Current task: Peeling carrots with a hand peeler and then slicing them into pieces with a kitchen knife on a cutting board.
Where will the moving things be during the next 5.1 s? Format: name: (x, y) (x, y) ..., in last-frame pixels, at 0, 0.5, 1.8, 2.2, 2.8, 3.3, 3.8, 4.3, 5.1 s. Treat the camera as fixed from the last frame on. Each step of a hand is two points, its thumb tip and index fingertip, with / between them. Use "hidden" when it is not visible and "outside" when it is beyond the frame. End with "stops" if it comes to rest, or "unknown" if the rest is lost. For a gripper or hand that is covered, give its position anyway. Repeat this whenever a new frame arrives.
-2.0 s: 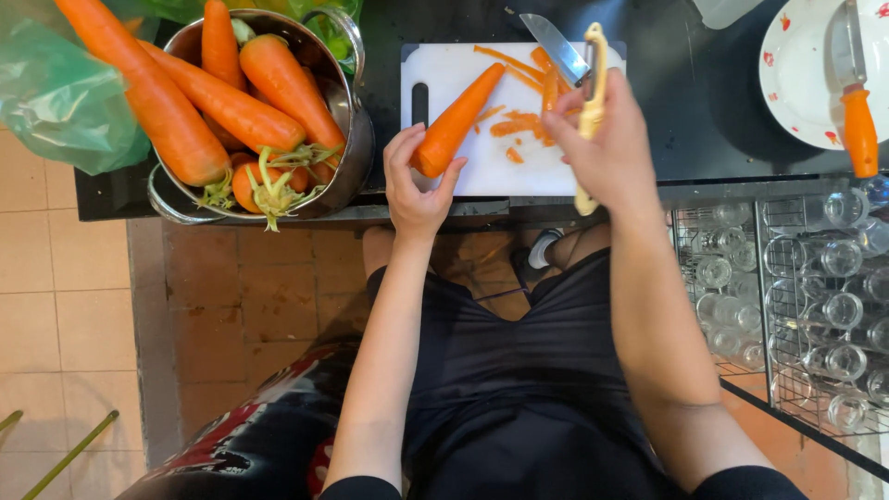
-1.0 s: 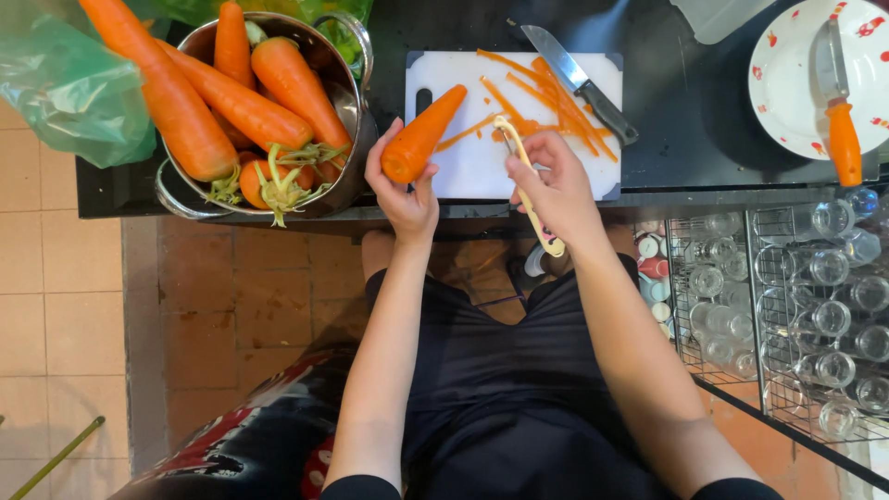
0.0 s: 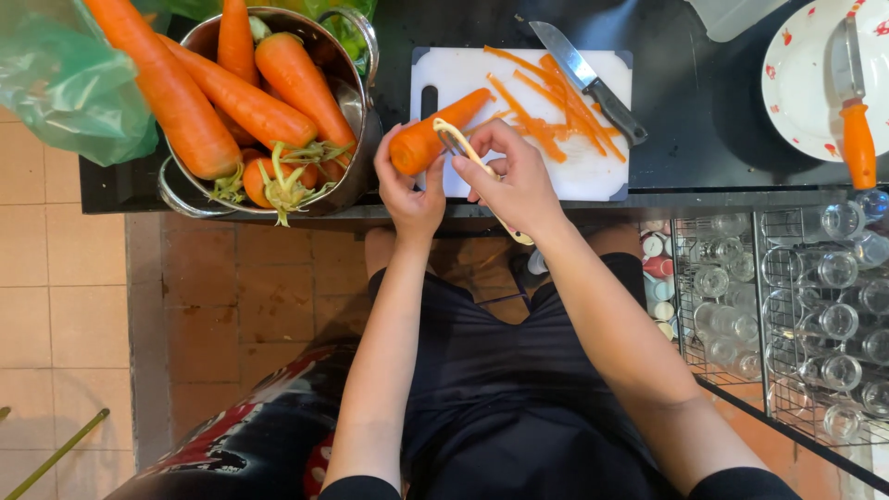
trimmed orange carrot: (436, 133) (437, 128) (434, 128) (435, 125) (434, 132) (430, 134) (425, 141) (417, 151) (416, 138)
cream hand peeler: (482, 179) (455, 172) (463, 174) (461, 165) (476, 141) (463, 120) (464, 102) (475, 106) (539, 168)
left hand: (441, 156)/(398, 128) (445, 160)/(399, 134) (447, 162)/(398, 137) (443, 156)/(396, 135) (445, 155)/(397, 135) (441, 156)/(392, 135) (439, 162)/(387, 141) (423, 179)/(367, 157) (433, 160)/(386, 146)
right hand: (458, 163)/(471, 156) (433, 168)/(450, 162) (443, 167)/(456, 162) (438, 162)/(458, 158) (460, 132)/(476, 142) (459, 118)/(475, 122) (470, 106)/(480, 103) (476, 107)/(488, 111) (526, 111)/(492, 137)

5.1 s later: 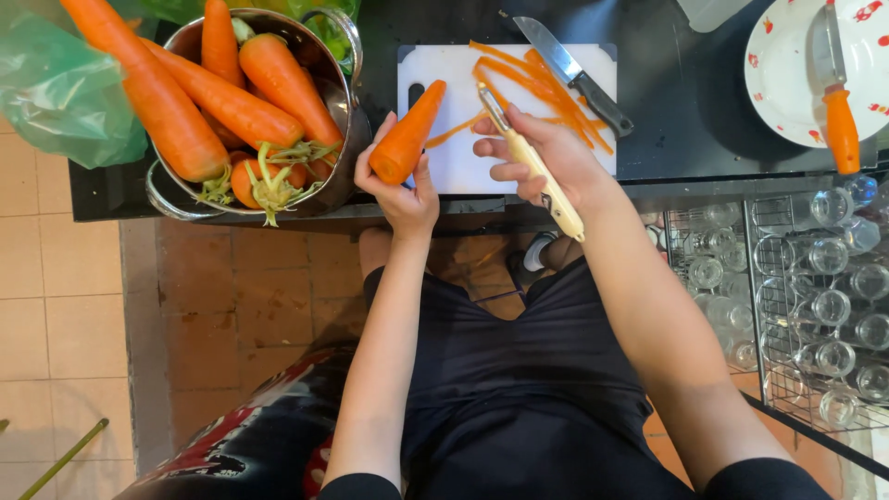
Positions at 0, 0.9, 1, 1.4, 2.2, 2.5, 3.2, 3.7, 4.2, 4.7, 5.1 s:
trimmed orange carrot: (407, 135) (415, 129) (417, 128) (418, 131) (417, 127) (417, 125) (423, 125) (419, 135) (420, 138) (397, 137) (409, 139)
cream hand peeler: (529, 160) (474, 184) (470, 187) (460, 176) (434, 170) (437, 164) (458, 169) (479, 137) (493, 117) (515, 96) (460, 174)
left hand: (425, 156)/(377, 144) (433, 148)/(385, 127) (434, 150)/(388, 129) (431, 150)/(387, 129) (433, 153)/(384, 137) (426, 151)/(386, 134) (432, 155)/(392, 131) (434, 154)/(384, 136) (433, 154)/(384, 137) (416, 161)/(366, 152) (428, 158)/(376, 142)
right hand: (514, 104)/(481, 131) (456, 143)/(443, 158) (448, 154)/(445, 166) (435, 160)/(446, 163) (414, 170)/(428, 156) (416, 165)/(434, 155) (431, 161)/(441, 145) (459, 141)/(477, 137) (483, 116)/(495, 109) (507, 102)/(526, 93) (442, 163)/(452, 157)

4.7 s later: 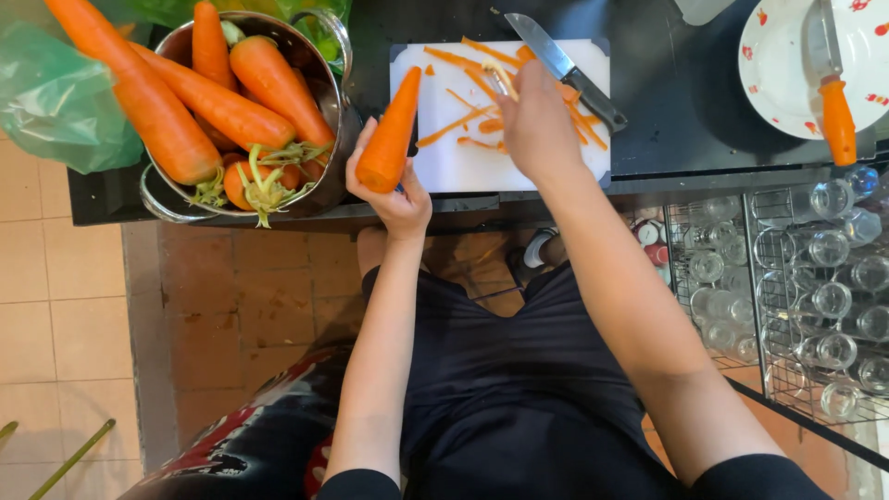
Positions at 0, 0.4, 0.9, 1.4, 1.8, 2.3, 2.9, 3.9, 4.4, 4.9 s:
trimmed orange carrot: (390, 133) (403, 136) (405, 126) (406, 125) (408, 133) (401, 135) (387, 141) (403, 126) (389, 132) (400, 146)
cream hand peeler: (508, 92) (453, 170) (432, 170) (431, 164) (457, 126) (471, 105) (486, 87) (426, 167) (425, 179) (449, 165)
left hand: (410, 158)/(360, 149) (422, 154)/(370, 139) (422, 165)/(369, 132) (415, 153)/(371, 135) (425, 152)/(377, 137) (414, 157)/(366, 136) (399, 163)/(353, 148) (417, 160)/(357, 135) (422, 166)/(359, 144) (410, 168)/(367, 160)
right hand: (501, 97)/(520, 88) (434, 159)/(445, 153) (408, 170)/(424, 162) (411, 162)/(427, 155) (441, 128)/(459, 128) (461, 105)/(474, 100) (474, 91)/(495, 86) (403, 168)/(415, 163) (403, 180)/(418, 169) (427, 164)/(445, 160)

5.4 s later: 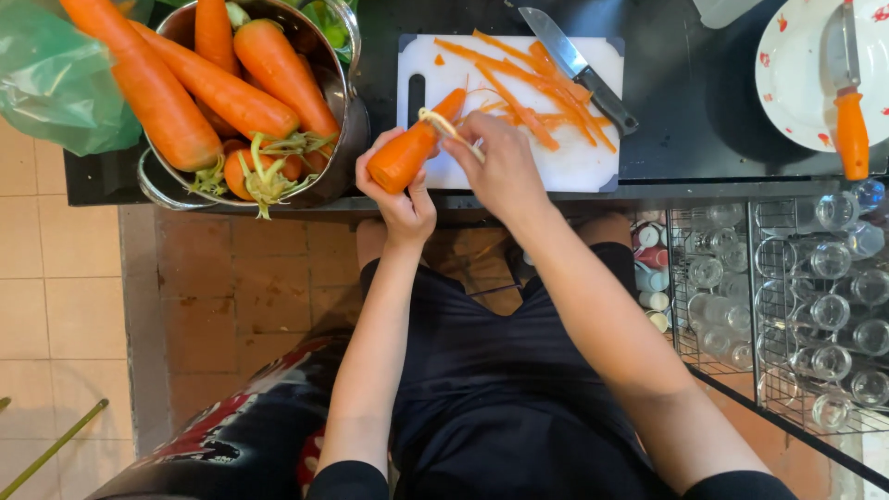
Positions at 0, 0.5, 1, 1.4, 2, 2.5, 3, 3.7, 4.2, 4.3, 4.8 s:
cream hand peeler: (469, 147) (489, 116) (477, 141) (519, 93) (431, 183) (424, 184) (437, 175) (425, 163) (450, 137) (451, 131) (473, 102)
left hand: (421, 167)/(372, 148) (418, 175)/(368, 160) (429, 171)/(381, 154) (425, 170)/(377, 151) (432, 174)/(376, 152) (432, 167)/(377, 157) (420, 165)/(381, 151) (422, 163)/(381, 151) (431, 167)/(392, 155) stops
right hand: (446, 144)/(465, 141) (473, 117)/(492, 115) (431, 147)/(450, 102) (481, 102)/(499, 90) (407, 184)/(418, 172) (406, 189)/(416, 172) (415, 177)/(430, 167) (420, 168)/(430, 166) (452, 144)/(462, 130) (454, 141)/(466, 132) (472, 107)/(487, 108)

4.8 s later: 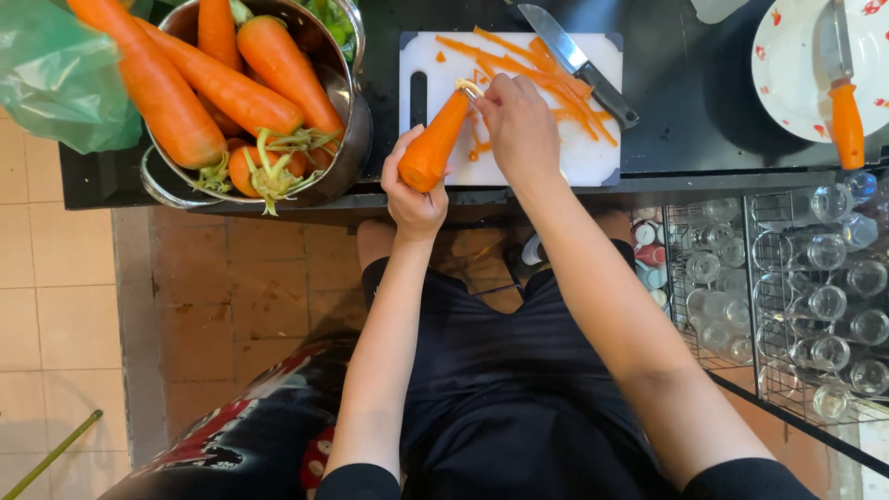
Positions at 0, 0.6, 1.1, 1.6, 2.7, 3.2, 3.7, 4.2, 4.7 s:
trimmed orange carrot: (433, 142) (421, 135) (418, 134) (414, 131) (404, 131) (415, 134) (426, 131) stops
cream hand peeler: (478, 96) (524, 54) (500, 153) (481, 171) (491, 138) (557, 91) (544, 107) (447, 166) (442, 180)
left hand: (441, 159)/(399, 150) (433, 166)/(380, 152) (440, 158)/(378, 143) (431, 155)/(374, 137) (427, 161)/(373, 152) (439, 163)/(383, 150) (442, 161)/(398, 145) (434, 164)/(386, 138) (442, 160)/(388, 145)
right hand: (478, 100)/(492, 102) (526, 59)/(541, 63) (472, 149)/(481, 137) (460, 184)/(464, 163) (465, 128)/(475, 121) (529, 74)/(533, 72) (515, 87)/(531, 80) (429, 173)/(443, 166) (420, 184)/(437, 172)

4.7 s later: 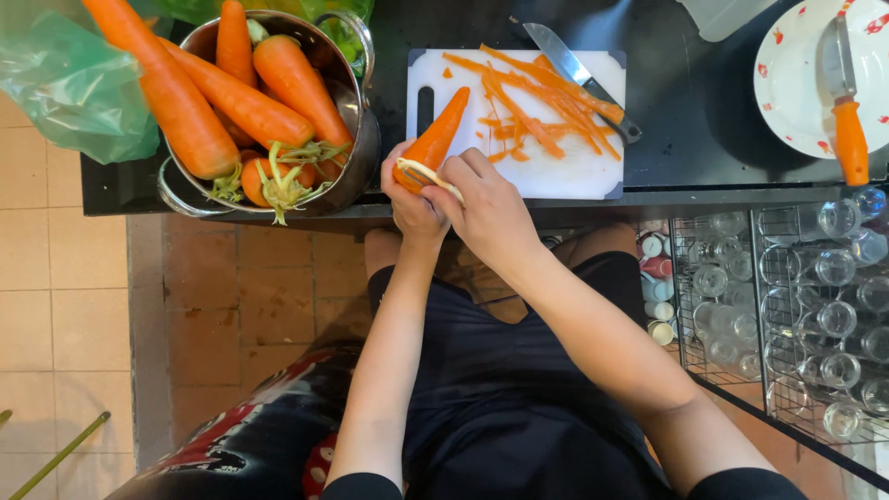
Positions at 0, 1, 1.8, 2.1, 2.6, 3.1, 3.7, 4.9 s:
trimmed orange carrot: (432, 142) (436, 145) (437, 148) (431, 150) (424, 150) (444, 156) (436, 146) (436, 152)
cream hand peeler: (449, 189) (473, 176) (489, 140) (483, 123) (492, 103) (484, 174) (459, 197) (495, 106)
left hand: (450, 169)/(396, 154) (442, 172)/(402, 157) (452, 175)/(404, 157) (443, 176)/(396, 154) (434, 181)/(380, 166) (457, 186)/(406, 164) (447, 188)/(400, 164) (453, 177)/(404, 168)
right hand: (428, 193)/(444, 181) (448, 179)/(467, 172) (470, 141)/(490, 139) (471, 129)/(491, 128) (485, 109)/(506, 104) (468, 176)/(483, 171) (437, 200)/(450, 187) (484, 111)/(505, 109)

